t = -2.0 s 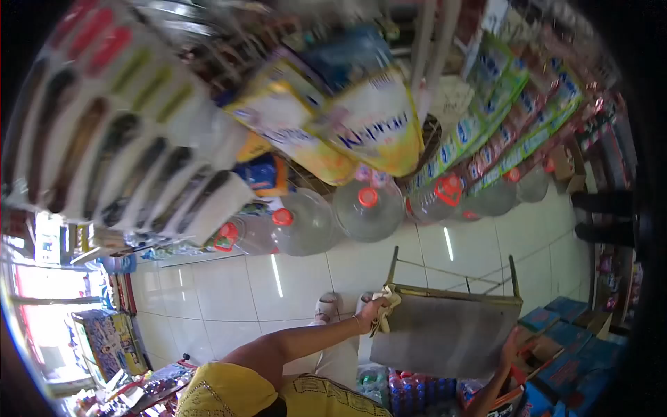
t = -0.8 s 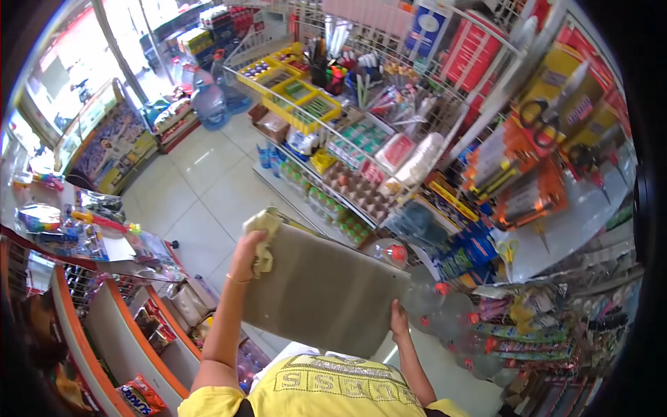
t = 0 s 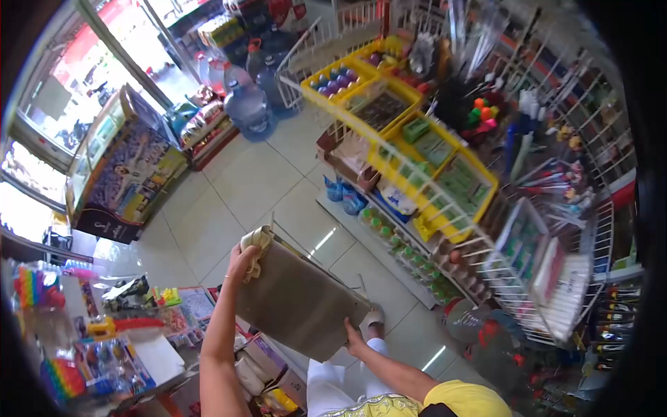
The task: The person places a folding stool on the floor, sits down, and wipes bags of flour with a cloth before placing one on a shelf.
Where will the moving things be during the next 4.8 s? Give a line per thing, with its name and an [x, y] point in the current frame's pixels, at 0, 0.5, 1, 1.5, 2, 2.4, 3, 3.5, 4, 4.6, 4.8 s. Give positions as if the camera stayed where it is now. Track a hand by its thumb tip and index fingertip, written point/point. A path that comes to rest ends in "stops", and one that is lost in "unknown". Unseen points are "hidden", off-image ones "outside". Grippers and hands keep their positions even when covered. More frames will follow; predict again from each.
gray folding stool: [299, 300] [286, 274] [293, 273] [284, 273] [284, 273] [284, 273] hidden hidden hidden hidden hidden
pale yellow cloth: [255, 248] [267, 238] [270, 238] [263, 282] [295, 346] [297, 281] [358, 202] [355, 234] [334, 248] [353, 266] [367, 278]
left hand: [256, 247]/[257, 244] [267, 239]/[269, 239] [270, 237]/[272, 237] [270, 285]/[267, 286] [289, 336]/[286, 342] [281, 270]/[289, 277] [357, 203]/[354, 210] [372, 212]/[370, 224] [331, 242]/[339, 240] [348, 266]/[357, 268] [353, 274]/[356, 278]
right hand: [346, 317]/[346, 317] [321, 304]/[323, 310] [319, 298]/[324, 307] [344, 321]/[346, 326] [430, 306]/[430, 311] [416, 287]/[417, 288] [357, 211]/[361, 213] [369, 225]/[370, 222] [349, 253]/[349, 249] [351, 266]/[361, 264] [366, 281]/[372, 277]

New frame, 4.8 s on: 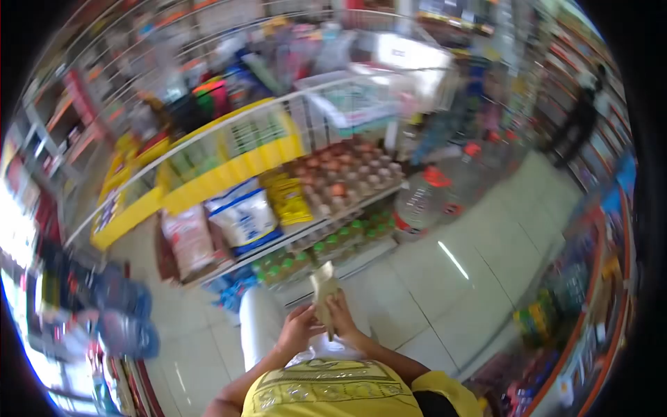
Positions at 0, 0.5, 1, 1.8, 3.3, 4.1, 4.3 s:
pale yellow cloth: [325, 293] [303, 310] [291, 306] [269, 220] [216, 314] [207, 324] [222, 302]
white and blue flour bag: [245, 219] [245, 219] [245, 219] [237, 225] [219, 313] [224, 337] [225, 337]
left hand: [311, 307]/[320, 306] [296, 314]/[305, 316] [256, 321]/[263, 318] [249, 251]/[241, 242] [227, 331]/[222, 316] [221, 351]/[218, 340] [221, 351]/[218, 338]
right hand: [328, 296]/[328, 289] [302, 316]/[305, 294] [285, 314]/[283, 295] [260, 226]/[265, 219] [230, 333]/[217, 312] [218, 330]/[207, 320] [231, 314]/[228, 302]

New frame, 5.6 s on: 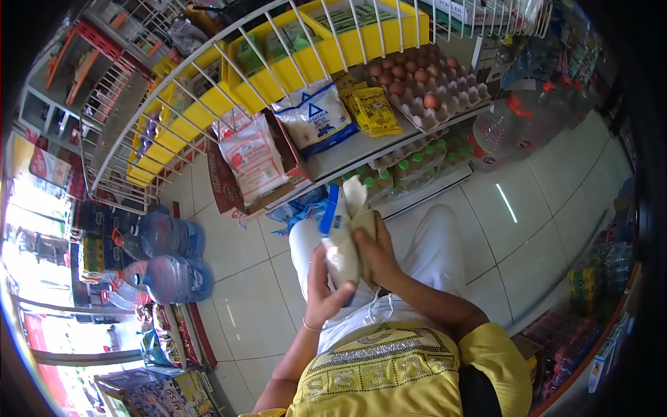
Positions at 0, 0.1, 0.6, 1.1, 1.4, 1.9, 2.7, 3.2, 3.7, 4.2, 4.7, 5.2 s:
pale yellow cloth: [361, 214] [338, 220] [282, 279] [318, 240] [295, 236] [298, 234] [318, 299] [361, 263] [299, 262] [372, 242] outside outside
white and blue flour bag: [338, 246] [323, 248] [314, 264] [307, 272] [310, 271] [312, 274] [308, 268] [308, 267] [310, 271] [320, 254] [175, 51] outside
left hand: [353, 285]/[330, 245] [327, 284]/[307, 247] [293, 284]/[284, 272] [272, 281]/[284, 268] [284, 279]/[289, 270] [288, 278]/[290, 271] [280, 273]/[296, 266] [286, 275]/[291, 267] [296, 275]/[295, 265] [299, 270]/[294, 255] [80, 105]/[72, 74] outside
right hand: [355, 231]/[355, 217] [336, 242]/[342, 219] [287, 296]/[284, 270] [328, 256]/[326, 239] [305, 254]/[299, 234] [306, 245]/[304, 230] [330, 294]/[316, 297] [375, 254]/[360, 263] [318, 268]/[303, 255] [362, 248]/[354, 242] outside outside

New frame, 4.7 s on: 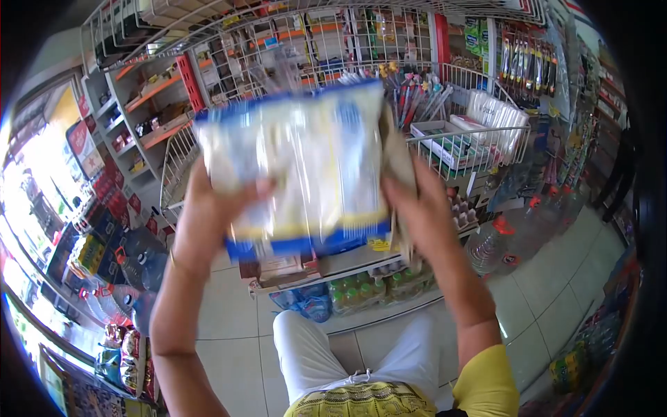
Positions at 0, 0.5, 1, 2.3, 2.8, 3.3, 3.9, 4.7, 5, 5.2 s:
pale yellow cloth: [399, 177] [399, 126] [374, 137] [353, 240] [383, 261] [385, 300] [325, 291] [324, 307] [302, 300] [292, 331]
white and blue flour bag: [295, 170] [334, 127] [327, 159] [324, 163] stops
white and blue flour bag: [334, 229] [334, 229] [334, 229] [332, 237] [347, 250] [342, 265] [311, 331] [311, 340] [310, 341] [306, 336]
left hand: [272, 182]/[250, 151] [313, 99]/[313, 110] [317, 143]/[295, 147] [321, 250]/[332, 248] [328, 256]/[343, 245] [328, 274]/[324, 266] [290, 321]/[296, 322] [285, 326]/[295, 330] [283, 326]/[298, 328] [280, 328]/[294, 327]
right hand: [381, 175]/[378, 151] [355, 104]/[359, 108] [354, 140]/[357, 131] [344, 228]/[348, 222] [373, 266]/[379, 255] [393, 284]/[380, 287] [330, 308]/[335, 289] [326, 312]/[331, 304] [309, 311]/[311, 299] [300, 343]/[298, 336]

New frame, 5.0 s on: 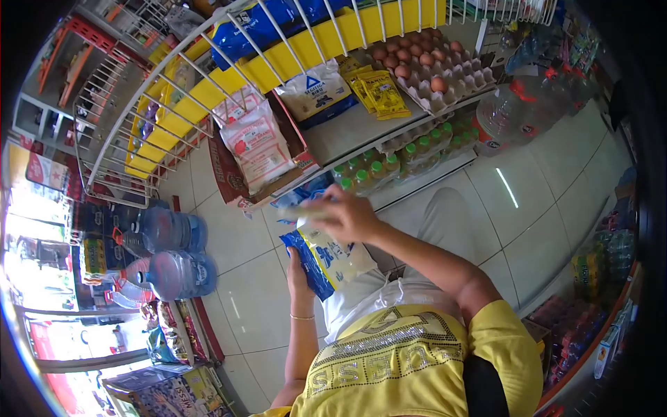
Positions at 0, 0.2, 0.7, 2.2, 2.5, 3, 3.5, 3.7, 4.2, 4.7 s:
pale yellow cloth: [303, 213] [302, 255] [299, 273] [389, 168] [427, 162] [301, 248] [325, 211] [320, 203] [306, 245] [298, 264]
white and blue flour bag: [328, 256] [322, 252] [321, 249] [386, 223] [381, 221] [327, 256] [318, 256] [318, 256] [316, 259] [316, 250]
left hand: [291, 248]/[309, 243] [289, 251]/[305, 243] [285, 255]/[305, 249] [338, 229]/[355, 217] [336, 234]/[356, 218] [310, 255]/[311, 242] [281, 260]/[298, 251] [280, 258]/[300, 247] [282, 259]/[291, 249] [275, 253]/[297, 245]
right hand: [316, 225]/[314, 208] [317, 269]/[312, 259] [315, 280]/[301, 268] [414, 197]/[387, 199] [448, 164]/[419, 156] [310, 254]/[303, 231] [329, 219]/[330, 205] [324, 212]/[322, 197] [313, 259]/[300, 244] [313, 277]/[297, 265]

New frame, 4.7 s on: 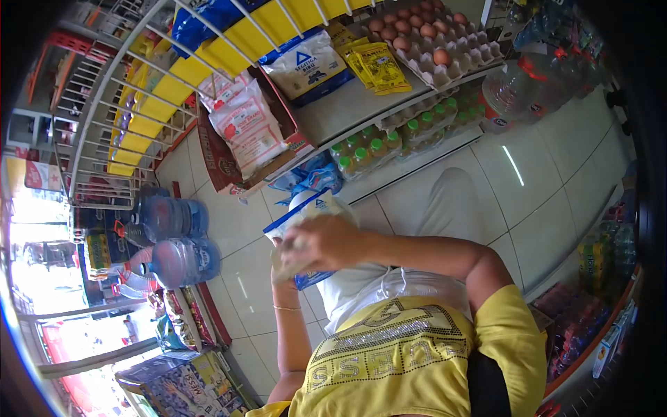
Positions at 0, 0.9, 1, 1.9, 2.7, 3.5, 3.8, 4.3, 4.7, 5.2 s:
pale yellow cloth: [291, 256] [369, 239] [388, 206] [299, 214] [294, 253] hidden hidden [299, 317] [529, 225] hidden
white and blue flour bag: [314, 235] [312, 239] [313, 239] [318, 242] [310, 241] [410, 188] [409, 179] [354, 193] [157, 250] hidden
left hand: [270, 241]/[292, 232] [276, 240]/[297, 230] [274, 241]/[296, 232] [277, 239]/[296, 230] [273, 244]/[295, 233] [441, 323]/[446, 258] [313, 215]/[365, 183] [304, 226]/[312, 200] [78, 265]/[97, 209] unknown
right hand: [307, 270]/[289, 258] [379, 244]/[372, 244] [389, 220]/[382, 217] [306, 221]/[304, 204] [308, 264]/[301, 249] [403, 194]/[379, 195] [417, 165]/[389, 162] [349, 336]/[300, 301] [499, 263]/[496, 139] unknown

